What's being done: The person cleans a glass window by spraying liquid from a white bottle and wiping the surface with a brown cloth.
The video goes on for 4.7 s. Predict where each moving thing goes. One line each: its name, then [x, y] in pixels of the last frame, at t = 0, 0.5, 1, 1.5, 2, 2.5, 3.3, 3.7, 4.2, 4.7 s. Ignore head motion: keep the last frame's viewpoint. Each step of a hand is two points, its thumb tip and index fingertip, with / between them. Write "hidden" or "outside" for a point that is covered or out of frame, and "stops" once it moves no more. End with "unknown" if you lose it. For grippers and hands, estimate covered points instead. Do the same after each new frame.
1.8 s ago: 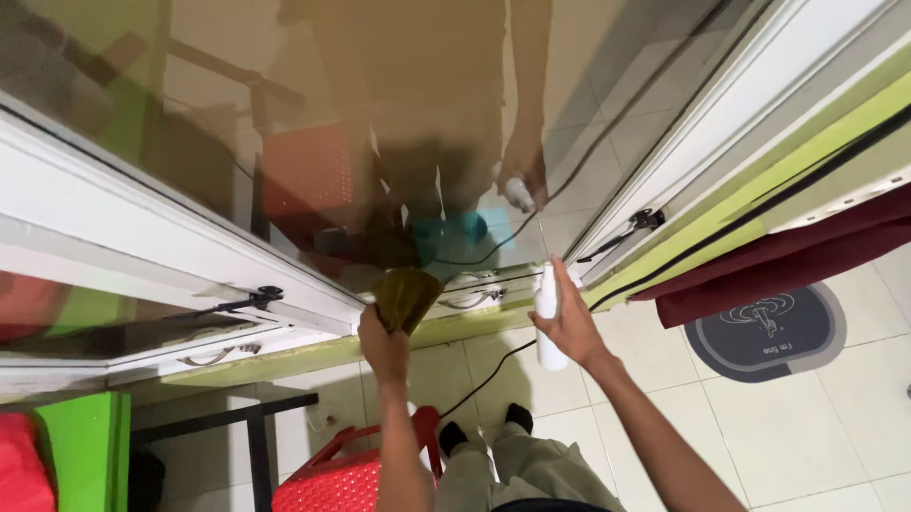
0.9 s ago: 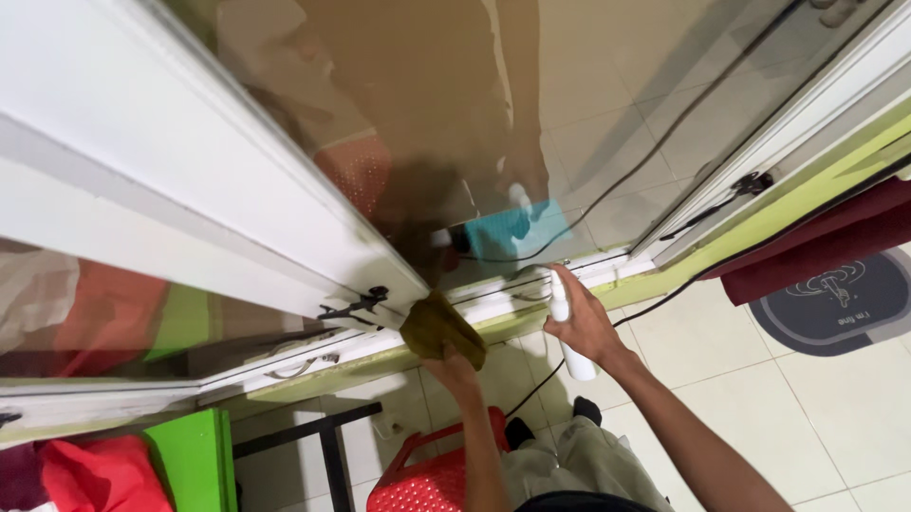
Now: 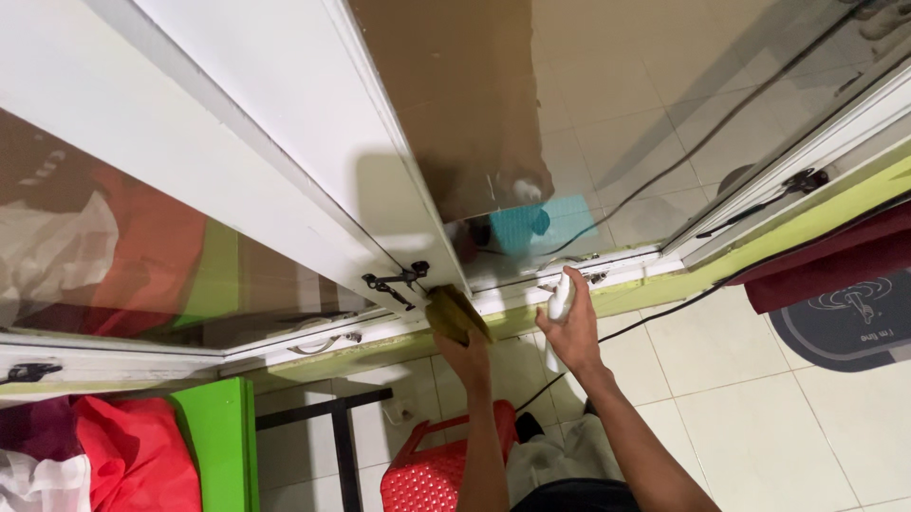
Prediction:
brown cloth: [455, 314] [466, 320] [470, 319] [476, 321] [485, 315] stops
white spray bottle: [558, 316] [551, 342] [581, 334] [587, 342] [609, 349] [632, 342] [651, 343] [675, 323] [682, 307] [687, 292]
left hand: [471, 326]/[450, 317] [469, 319]/[463, 325] [471, 319]/[463, 324] [476, 320]/[468, 322] [487, 321]/[478, 318] [491, 319]/[480, 316] [493, 317]/[482, 314] [492, 324]/[472, 316] [485, 338]/[455, 317] [490, 314]/[464, 304]
right hand: [541, 311]/[566, 267] [532, 333]/[544, 293] [567, 318]/[590, 286] [574, 326]/[596, 291] [600, 323]/[630, 295] [631, 313]/[671, 290] [646, 313]/[679, 292] [661, 303]/[705, 273] [660, 301]/[690, 280] [666, 293]/[689, 265]

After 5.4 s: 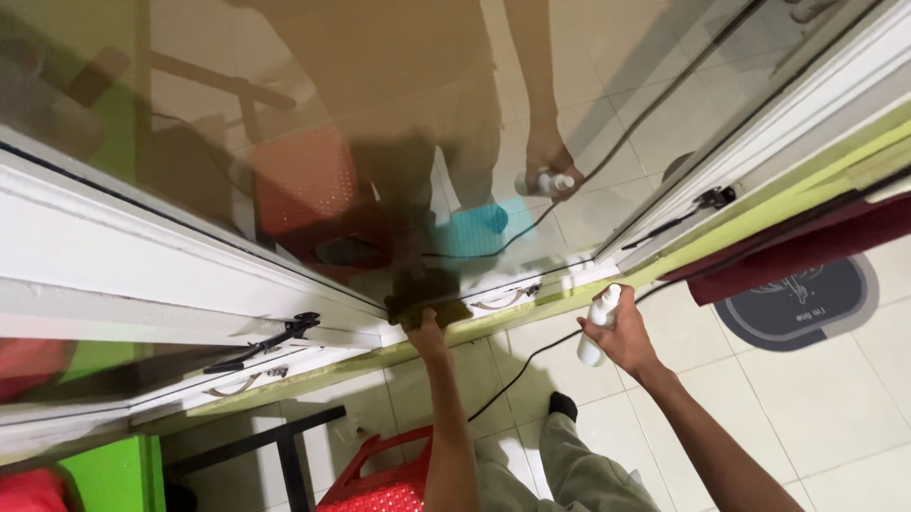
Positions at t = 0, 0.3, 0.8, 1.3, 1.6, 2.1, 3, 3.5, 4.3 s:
brown cloth: [431, 310] [433, 314] [444, 312] [435, 309] [438, 308] [449, 304] [441, 308] [424, 311] [422, 309]
white spray bottle: [598, 326] [594, 318] [593, 310] [590, 302] [585, 297] [582, 316] [584, 303] [570, 305] [578, 300]
left hand: [430, 307]/[407, 298] [433, 315]/[401, 308] [436, 309]/[421, 294] [433, 304]/[425, 303] [433, 312]/[425, 302] [452, 296]/[424, 291] [443, 308]/[445, 293] [424, 314]/[407, 313] [422, 315]/[406, 308]
right hand: [581, 322]/[606, 295] [586, 321]/[608, 287] [582, 303]/[599, 278] [582, 291]/[600, 269] [576, 301]/[597, 271] [567, 314]/[579, 296] [561, 302]/[583, 279] [554, 309]/[571, 283] [563, 308]/[575, 280]

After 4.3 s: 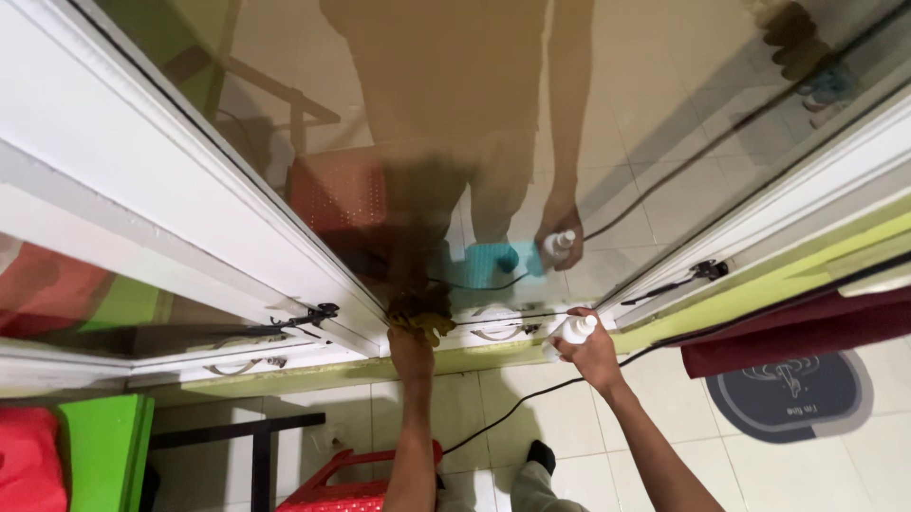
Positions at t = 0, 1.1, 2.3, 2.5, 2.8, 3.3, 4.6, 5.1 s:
brown cloth: [420, 321] [432, 327] [443, 330] [455, 325] [427, 328] [426, 328] [460, 327] [417, 325]
white spray bottle: [568, 336] [593, 320] [556, 339] [544, 333] [548, 334] [548, 335] [568, 322] [563, 324]
left hand: [418, 327]/[405, 318] [429, 332]/[413, 319] [444, 336]/[426, 318] [451, 332]/[433, 318] [423, 332]/[406, 318] [421, 334]/[401, 317] [457, 333]/[433, 320] [420, 331]/[392, 317]
right hand: [553, 341]/[568, 316] [583, 330]/[596, 305] [541, 340]/[563, 325] [527, 336]/[549, 318] [531, 336]/[553, 318] [531, 336]/[552, 318] [550, 328]/[568, 305] [547, 327]/[565, 305]

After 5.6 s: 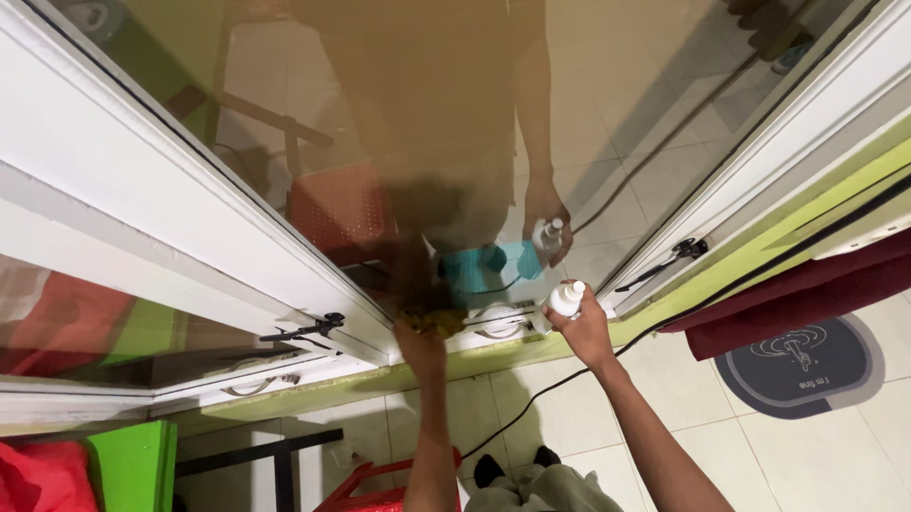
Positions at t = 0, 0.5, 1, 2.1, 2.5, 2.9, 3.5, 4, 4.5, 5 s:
brown cloth: [433, 321] [447, 316] [419, 321] [432, 318] [470, 315] [442, 324] [484, 324] [461, 312] [536, 301] [457, 325]
white spray bottle: [561, 303] [559, 304] [561, 303] [570, 303] [546, 307] [571, 318] [624, 316] [640, 303] [641, 292] [655, 291]
left hand: [432, 326]/[407, 314] [447, 324]/[419, 313] [421, 325]/[393, 316] [433, 323]/[414, 312] [463, 319]/[450, 305] [440, 331]/[421, 318] [483, 326]/[474, 310] [466, 319]/[440, 306] [535, 307]/[508, 297] [456, 319]/[447, 312]
right hand: [545, 309]/[560, 285] [544, 310]/[560, 288] [546, 309]/[561, 286] [553, 312]/[568, 280] [530, 311]/[549, 287] [560, 317]/[582, 299] [612, 314]/[632, 298] [625, 305]/[645, 284] [625, 296]/[641, 274] [642, 294]/[661, 272]

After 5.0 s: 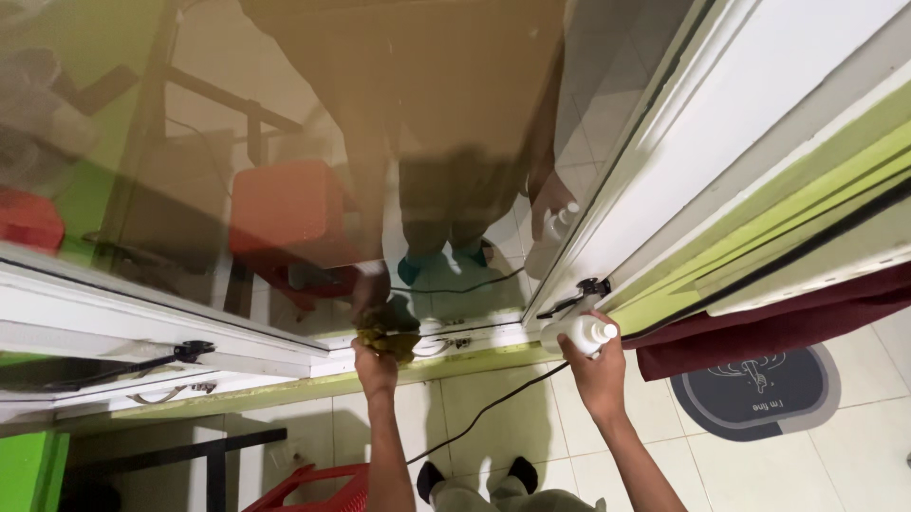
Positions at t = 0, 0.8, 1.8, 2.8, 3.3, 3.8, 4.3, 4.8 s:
brown cloth: [387, 343] [484, 325] [463, 324] [421, 335] [488, 321] [450, 323] [362, 339] [354, 337]
white spray bottle: [578, 334] [570, 338] [578, 332] [580, 335] [574, 334] [568, 338] [516, 346] [500, 364]
left hand: [387, 336]/[378, 328] [484, 327]/[462, 326] [468, 327]/[431, 317] [417, 334]/[399, 330] [482, 324]/[451, 310] [443, 336]/[419, 322] [354, 348]/[331, 337] [355, 345]/[333, 327]
right hand: [562, 337]/[588, 314] [556, 341]/[574, 318] [564, 333]/[578, 315] [566, 336]/[585, 314] [561, 337]/[579, 313] [553, 341]/[572, 319] [503, 346]/[527, 326] [484, 364]/[514, 346]

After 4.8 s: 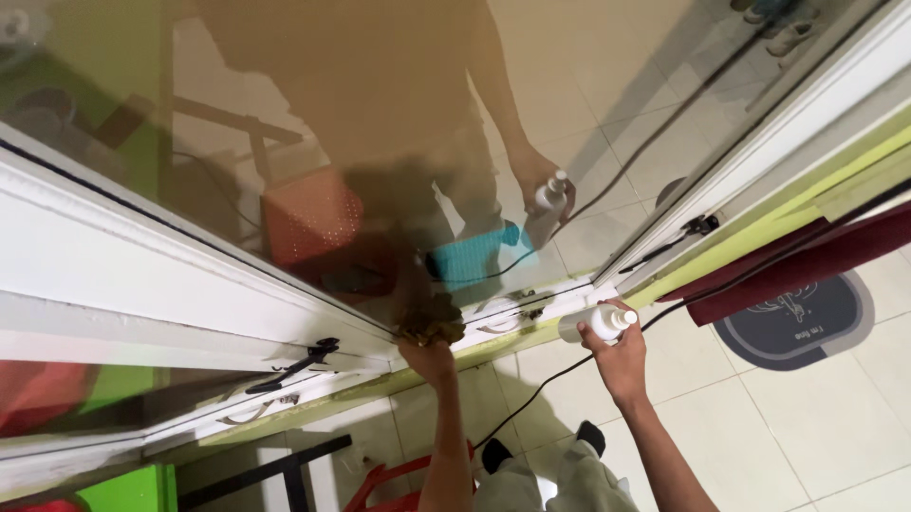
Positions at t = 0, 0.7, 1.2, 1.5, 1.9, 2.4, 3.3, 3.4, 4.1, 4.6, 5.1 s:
brown cloth: [431, 330] [430, 334] [496, 310] [451, 323] [430, 340] [493, 311] [427, 347] [429, 341] [547, 298] [538, 302] [493, 312]
white spray bottle: [595, 323] [576, 330] [567, 324] [563, 326] [573, 335] [578, 338] [621, 325] [627, 316] [647, 296] [662, 294] [662, 294]
left hand: [433, 338]/[409, 324] [431, 333]/[404, 333] [497, 312]/[473, 302] [448, 323]/[428, 317] [426, 345]/[411, 327] [489, 312]/[477, 298] [440, 354]/[413, 334] [438, 353]/[408, 333] [544, 305]/[519, 295] [538, 306]/[518, 292] [496, 317]/[477, 307]
right hand: [581, 325]/[603, 304] [565, 348]/[574, 311] [553, 327]/[575, 305] [549, 327]/[571, 306] [559, 336]/[583, 314] [567, 337]/[589, 318] [608, 324]/[628, 307] [616, 316]/[634, 298] [639, 300]/[648, 275] [655, 299]/[660, 275] [656, 298]/[660, 274]

